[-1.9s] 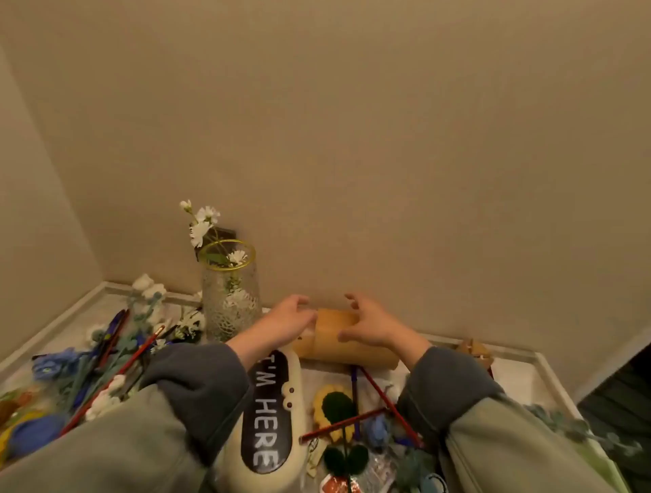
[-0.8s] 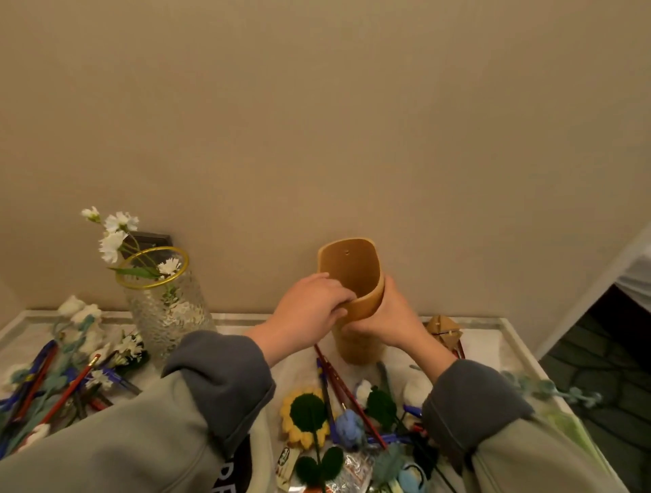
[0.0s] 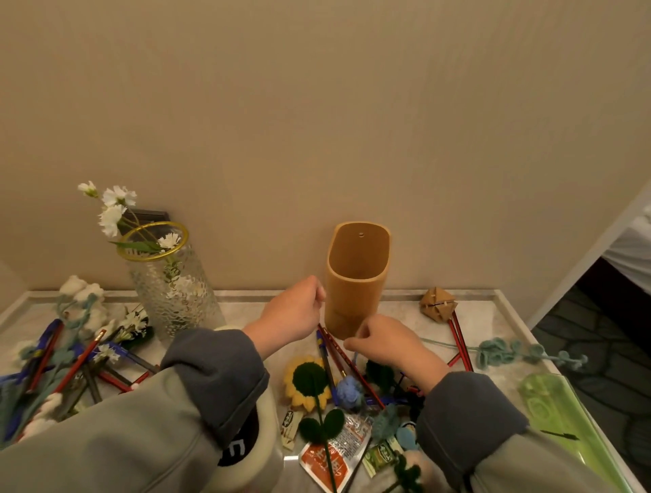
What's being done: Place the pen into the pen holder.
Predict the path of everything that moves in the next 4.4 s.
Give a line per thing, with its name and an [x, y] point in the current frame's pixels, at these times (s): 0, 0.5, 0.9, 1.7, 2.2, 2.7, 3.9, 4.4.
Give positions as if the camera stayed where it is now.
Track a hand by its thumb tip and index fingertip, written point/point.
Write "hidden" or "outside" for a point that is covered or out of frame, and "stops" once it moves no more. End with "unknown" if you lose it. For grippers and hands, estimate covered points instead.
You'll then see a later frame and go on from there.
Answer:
blue ballpoint pen: [327, 366] [326, 366] [320, 351] [315, 256] [368, 183] [369, 240] hidden hidden
red pencil: [335, 358] [317, 327] [312, 311] [330, 271] [380, 183] [377, 257] hidden hidden
red pencil: [355, 370] [353, 378] [355, 377] [365, 314] [395, 204] [388, 252] hidden hidden
left hand: [316, 297]/[324, 298] [322, 347]/[310, 355] [325, 336]/[316, 353] [320, 260]/[322, 265] [369, 188]/[375, 181] [371, 252]/[371, 240] [438, 410]/[444, 393] [464, 374]/[465, 350]
right hand: [341, 341]/[357, 348] [331, 352]/[337, 352] [322, 337]/[325, 348] [350, 248]/[329, 260] [384, 178]/[376, 163] [380, 242]/[375, 226] [483, 418]/[476, 394] [503, 370]/[496, 349]

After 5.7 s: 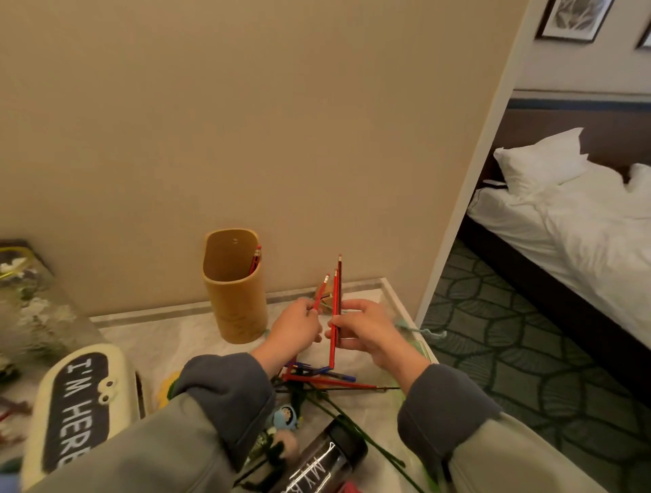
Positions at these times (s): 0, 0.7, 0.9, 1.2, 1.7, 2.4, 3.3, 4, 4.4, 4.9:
red pencil: [313, 310] [239, 244] [218, 216] [222, 233] [228, 256] hidden hidden hidden hidden hidden
pair of red pencils: [336, 311] [247, 237] [224, 203] [232, 220] [244, 224] hidden hidden hidden hidden hidden
blue ballpoint pen: hidden [266, 390] [266, 390] [266, 390] [266, 390] [266, 390] [309, 376] [300, 342] [285, 305] [232, 266]
blue ballpoint pen: [331, 374] [331, 374] [331, 374] [331, 374] [331, 374] [331, 374] [319, 369] [318, 325] [318, 292] [282, 284]
red pencil: [336, 383] [336, 383] [336, 383] [336, 383] [336, 383] [336, 383] [320, 375] [319, 332] [316, 299] [285, 288]
left hand: [313, 307]/[321, 309] [241, 233]/[244, 229] [220, 203]/[218, 197] [225, 228]/[226, 220] [231, 260]/[230, 252] [238, 285]/[249, 260] [284, 376]/[307, 358] [273, 337]/[283, 316] [276, 303]/[239, 280] [257, 269]/[257, 259]
right hand: [331, 322]/[336, 306] [250, 262]/[243, 254] [225, 232]/[221, 222] [229, 250]/[225, 244] [236, 260]/[228, 255] [272, 290]/[266, 275] [323, 383]/[308, 365] [323, 333]/[317, 341] [318, 301]/[308, 299] [280, 292]/[269, 290]

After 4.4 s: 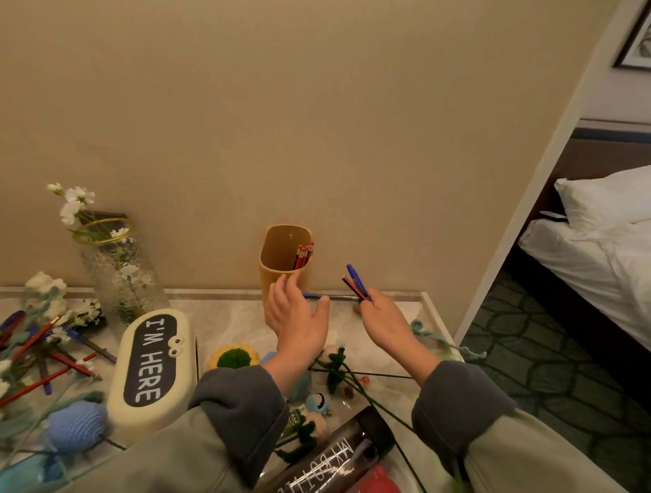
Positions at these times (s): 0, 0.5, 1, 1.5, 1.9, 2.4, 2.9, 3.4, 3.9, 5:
blue ballpoint pen: [332, 298] [291, 254] [289, 246] [275, 214] [281, 209] hidden hidden hidden hidden hidden
blue ballpoint pen: [363, 290] [333, 276] [318, 259] [299, 200] [290, 198] hidden hidden hidden hidden hidden
red pencil: [360, 296] [335, 280] [327, 268] [309, 206] [300, 207] [315, 214] [286, 205] [294, 211] [294, 250] hidden
left hand: [324, 294]/[293, 269] [311, 260]/[312, 252] [298, 244]/[299, 231] [287, 217]/[294, 209] [289, 213]/[296, 208] [286, 245]/[292, 233] [283, 225]/[283, 201] [289, 207]/[292, 195] [285, 241]/[289, 231] [218, 350]/[225, 330]
right hand: [362, 298]/[352, 297] [329, 284]/[319, 281] [315, 252]/[301, 253] [301, 194]/[288, 188] [290, 197]/[280, 190] [315, 198]/[308, 207] [291, 213]/[289, 210] [295, 219]/[288, 223] [307, 236]/[299, 232] [247, 333]/[236, 324]

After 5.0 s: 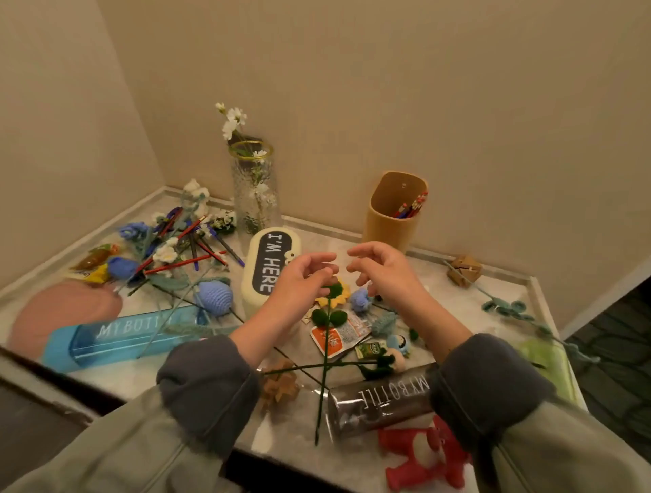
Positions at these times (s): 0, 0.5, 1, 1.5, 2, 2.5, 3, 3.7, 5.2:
pair of blue pens: [166, 226] [166, 226] [166, 226] [168, 224] [175, 232] [169, 204] [160, 156] [294, 155] hidden
red pencil: [173, 240] [173, 240] [173, 240] [163, 250] [178, 249] [169, 227] [144, 180] [287, 160] hidden
left hand: [328, 268]/[335, 254] [216, 250]/[223, 237] [139, 221]/[144, 211] [155, 216]/[156, 205] [173, 220]/[159, 215] [160, 202]/[164, 193] [145, 157]/[148, 137] [269, 173]/[278, 148] [369, 185]/[380, 175]
right hand: [354, 261]/[346, 251] [250, 242]/[243, 233] [174, 217]/[167, 214] [175, 218]/[185, 229] [181, 219]/[188, 226] [171, 190]/[171, 202] [147, 149]/[141, 154] [296, 136]/[291, 142] [402, 173]/[401, 164]

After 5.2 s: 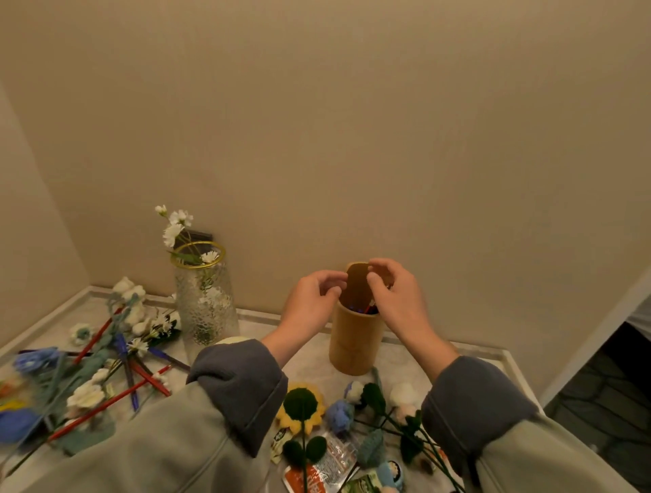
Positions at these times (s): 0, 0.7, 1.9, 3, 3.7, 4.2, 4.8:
red pencil: [99, 334] [99, 334] [86, 330] [25, 332] [23, 280] [153, 245] [321, 248]
blue ballpoint pen: [128, 372] [128, 372] [110, 343] [55, 333] [58, 298] [151, 288] [333, 296]
blue ballpoint pen: [46, 352] [46, 352] [46, 352] [58, 364] [63, 285] [170, 240] [340, 247]
left hand: [337, 284]/[347, 272] [115, 280]/[126, 272] [77, 319]/[84, 313] [27, 333]/[35, 341] [22, 291]/[29, 295] [142, 262]/[154, 272] [317, 265]/[332, 274]
right hand: [370, 271]/[367, 260] [141, 286]/[120, 285] [116, 324]/[125, 332] [51, 347]/[64, 348] [57, 278]/[52, 286] [163, 236]/[153, 249] [336, 229]/[321, 244]

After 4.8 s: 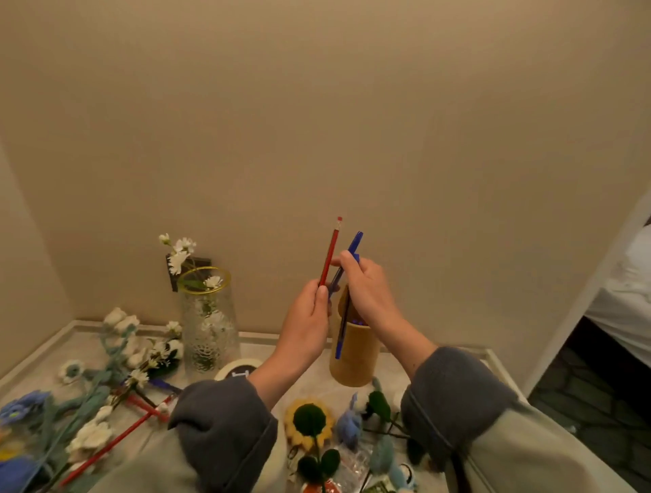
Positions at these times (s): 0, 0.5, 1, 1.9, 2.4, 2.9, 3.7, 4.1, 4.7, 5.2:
red pencil: [328, 266] [359, 264] [357, 306] hidden hidden hidden hidden hidden hidden hidden
blue ballpoint pen: [345, 310] [374, 269] [364, 308] hidden hidden hidden hidden hidden hidden hidden
blue ballpoint pen: [345, 264] [372, 257] [363, 306] hidden hidden hidden hidden hidden hidden hidden
red pencil: [114, 442] [114, 442] [114, 442] [114, 442] [114, 442] [138, 409] [81, 414] [109, 395] [118, 398] [126, 391]
red pencil: [148, 408] [148, 408] [148, 408] [148, 408] [148, 408] [142, 403] [100, 382] [120, 398] [127, 399] [136, 392]
left hand: [326, 282]/[340, 290] [358, 276]/[363, 270] [353, 307]/[355, 296] [148, 360]/[152, 351] [132, 410]/[143, 394] [122, 412]/[131, 414] [93, 375]/[116, 372] [125, 380]/[128, 384] [120, 384]/[136, 387] [136, 378]/[147, 376]
right hand: [341, 248]/[327, 262] [361, 241]/[369, 264] [357, 282]/[354, 277] [174, 344]/[157, 349] [149, 412]/[162, 396] [138, 396]/[143, 391] [106, 403]/[101, 400] [156, 382]/[164, 382] [178, 386]/[179, 383] [146, 383]/[167, 387]

